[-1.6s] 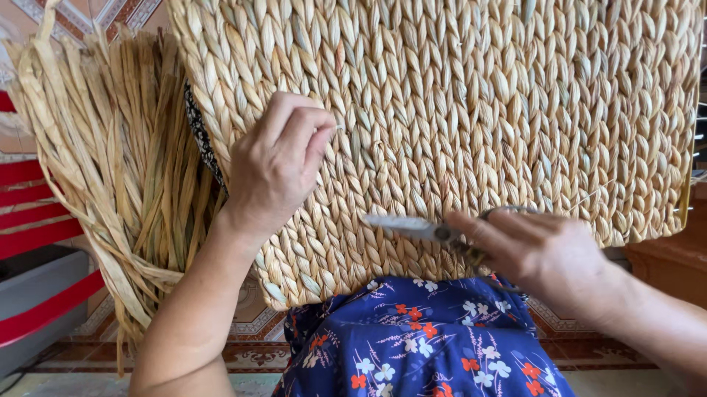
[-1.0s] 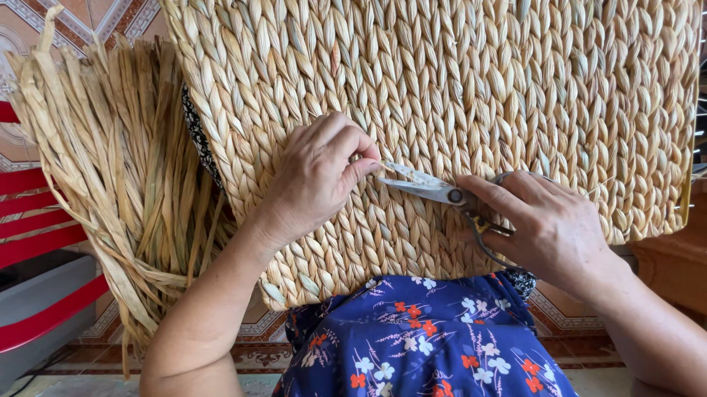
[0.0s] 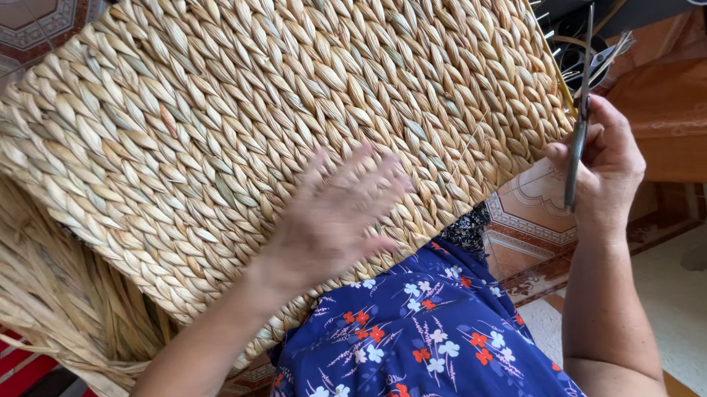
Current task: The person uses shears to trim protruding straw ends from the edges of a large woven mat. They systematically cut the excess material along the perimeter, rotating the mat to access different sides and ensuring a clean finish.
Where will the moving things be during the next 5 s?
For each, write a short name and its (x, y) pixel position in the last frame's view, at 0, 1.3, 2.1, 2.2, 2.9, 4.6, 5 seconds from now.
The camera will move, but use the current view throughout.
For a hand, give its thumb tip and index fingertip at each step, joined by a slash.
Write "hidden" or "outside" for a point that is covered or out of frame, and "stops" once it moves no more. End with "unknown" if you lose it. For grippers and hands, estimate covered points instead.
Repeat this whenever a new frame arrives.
metal shears: (581, 116) (501, 108) outside outside outside outside (582, 1)
woven straw mat: (293, 143) (332, 101) (308, 127) (305, 123) (318, 123) (287, 118) (314, 125)
left hand: (383, 243)/(391, 193) outside outside outside outside outside (124, 295)/(99, 274)
right hand: (549, 142)/(587, 110) (482, 145)/(514, 97) (334, 44)/outside (332, 45)/outside (318, 41)/outside outside (581, 30)/(568, 10)

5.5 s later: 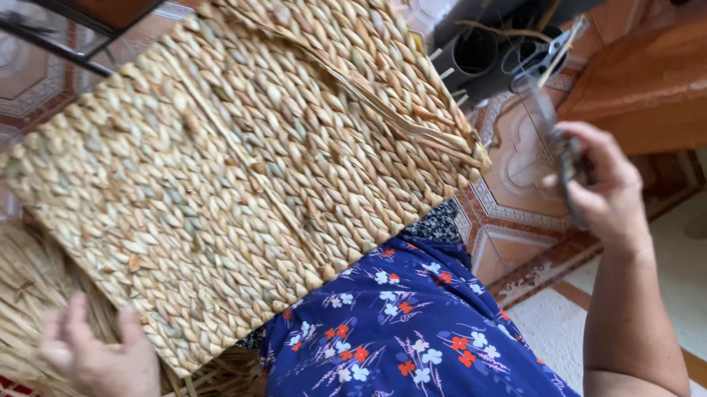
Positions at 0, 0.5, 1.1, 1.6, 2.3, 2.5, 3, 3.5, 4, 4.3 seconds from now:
metal shears: (561, 149) (507, 197) (485, 178) (508, 172) (477, 171) (505, 151) (446, 75) (408, 24) (399, 24) outside
woven straw mat: (243, 165) (224, 168) (215, 180) (210, 170) (247, 174) (247, 174) (247, 174) (247, 174) (233, 178) (228, 174)
long straw strand: (348, 83) (330, 83) (324, 83) (313, 81) (270, 103) (127, 92) hidden hidden hidden hidden
left hand: (133, 310)/(100, 297) (421, 150)/(424, 142) (451, 170)/(440, 159) (405, 153)/(399, 132) (396, 115)/(386, 112) (162, 62)/(134, 18) outside (209, 65)/(208, 40) outside outside
right hand: (552, 176)/(561, 133) (517, 232)/(517, 186) (501, 210)/(494, 168) (532, 202)/(513, 157) (494, 203)/(485, 160) (512, 187)/(512, 140) (440, 116)/(454, 56) (433, 74)/(419, 8) (428, 75)/(409, 10) (420, 50)/outside

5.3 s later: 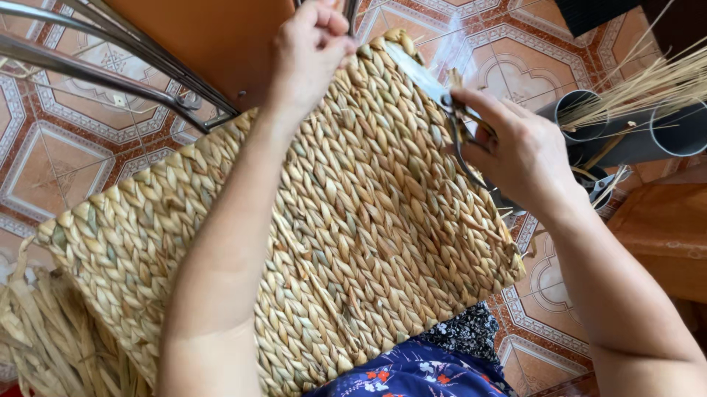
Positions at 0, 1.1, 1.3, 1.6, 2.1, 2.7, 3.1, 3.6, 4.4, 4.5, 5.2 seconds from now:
metal shears: (447, 100) (458, 217) (438, 247) (410, 243) (438, 246) (406, 256) (438, 239) (429, 244) (421, 272) (422, 273) (489, 246)
woven straw mat: (285, 232) (285, 232) (285, 232) (289, 244) (282, 250) (286, 253) (286, 251) (285, 256) (289, 253) (290, 254) (278, 239)
left hand: (347, 32)/(349, 31) (330, 195)/(342, 189) (357, 228)/(359, 219) (352, 214)/(347, 215) (357, 264)/(360, 251) (344, 233)/(346, 230) (389, 272)/(377, 258) (381, 271)/(375, 276) (371, 249)/(363, 251) (371, 241)/(364, 245) (441, 203)/(432, 202)
right hand: (450, 148)/(454, 97) (465, 260)/(464, 204) (462, 287)/(443, 236) (437, 279)/(416, 231) (463, 280)/(440, 234) (438, 295)/(413, 246) (439, 275)/(445, 230) (430, 284)/(435, 238) (449, 309)/(426, 262) (451, 310)/(429, 263) (502, 287)/(497, 238)

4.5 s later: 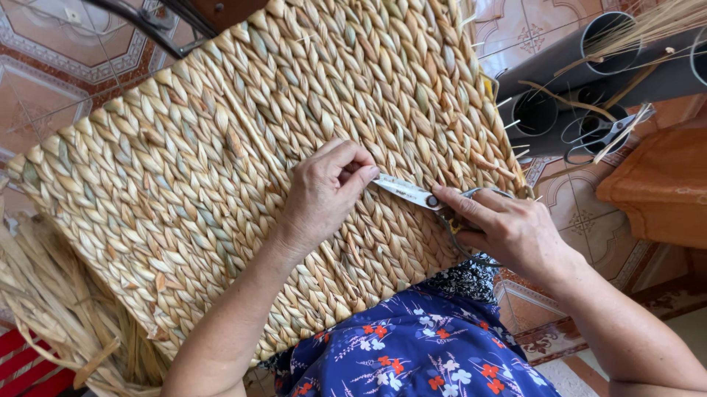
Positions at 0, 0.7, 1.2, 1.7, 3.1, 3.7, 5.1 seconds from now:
metal shears: (432, 201) (505, 169) (520, 151) (497, 128) (515, 183) (532, 184) (502, 204)
woven straw mat: (287, 185) (273, 168) (272, 172) (269, 169) (277, 172) (279, 172) (283, 182)
left hand: (376, 165)/(369, 170) (454, 121)/(444, 120) (426, 89)/(422, 81) (440, 80)/(427, 83) (471, 127)/(465, 123) (453, 152)/(455, 140) (454, 159)/(445, 159)
right hand: (462, 238)/(440, 188) (517, 212)/(515, 158) (528, 194)/(530, 143) (511, 175)/(508, 118) (517, 222)/(522, 171) (521, 227)/(538, 172) (520, 242)/(508, 193)

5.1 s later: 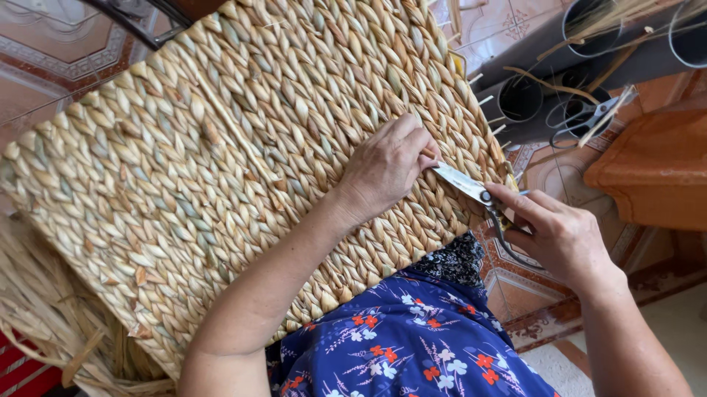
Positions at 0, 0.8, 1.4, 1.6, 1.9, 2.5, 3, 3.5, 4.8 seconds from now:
metal shears: (486, 197) (465, 124) (447, 120) (432, 106) (383, 76) (325, 66) (316, 87) (279, 109) (227, 120)
woven straw mat: (267, 179) (286, 169) (296, 163) (279, 170) (279, 170) (279, 182) (283, 179) (283, 176) (287, 169)
left hand: (437, 153)/(428, 153) outside (44, 158)/outside (159, 98)/(160, 87) (277, 70)/(275, 52) (259, 26)/(256, 29) (229, 122)/(227, 113) (239, 124)/(230, 124) (156, 116)/(147, 122)
right hand: (505, 235)/(491, 187) (462, 163)/(474, 108) (448, 158)/(451, 105) (443, 150)/(434, 92) (417, 121)/(387, 62) (360, 107)/(327, 54) (355, 122)/(315, 73) (328, 139)/(271, 92) (274, 145)/(218, 106)

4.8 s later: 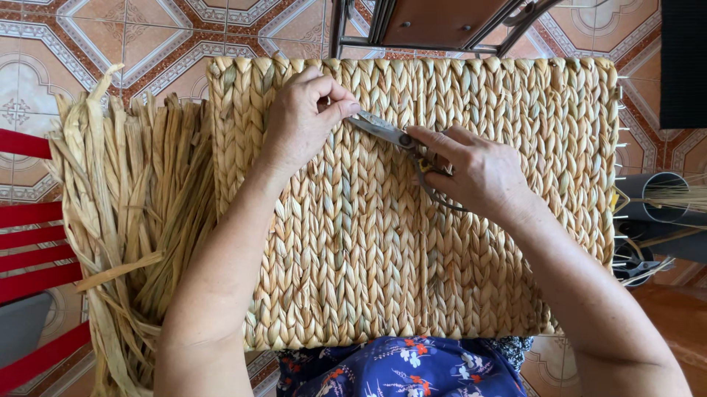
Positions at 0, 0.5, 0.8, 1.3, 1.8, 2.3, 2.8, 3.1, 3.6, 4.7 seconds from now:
metal shears: (405, 141) (394, 144) (402, 146) (387, 156) (399, 147) (370, 157) (379, 154) (364, 164) (366, 165) (424, 141)
left hand: (357, 107)/(346, 106) (345, 88)/(337, 93) (288, 93)/(293, 94) (319, 125)/(308, 127) (282, 127)/(280, 122) (301, 136)/(299, 135) (290, 138)/(290, 131) (300, 143)/(293, 141) (231, 90)/(231, 92) (314, 132)/(286, 83)
right hand: (424, 178)/(412, 129) (413, 183)/(401, 137) (420, 186)/(410, 138) (410, 192)/(392, 144) (416, 181)/(402, 140) (396, 193)/(373, 146) (402, 192)/(382, 147) (390, 196)/(364, 151) (386, 192)/(369, 153) (430, 181)/(434, 135)

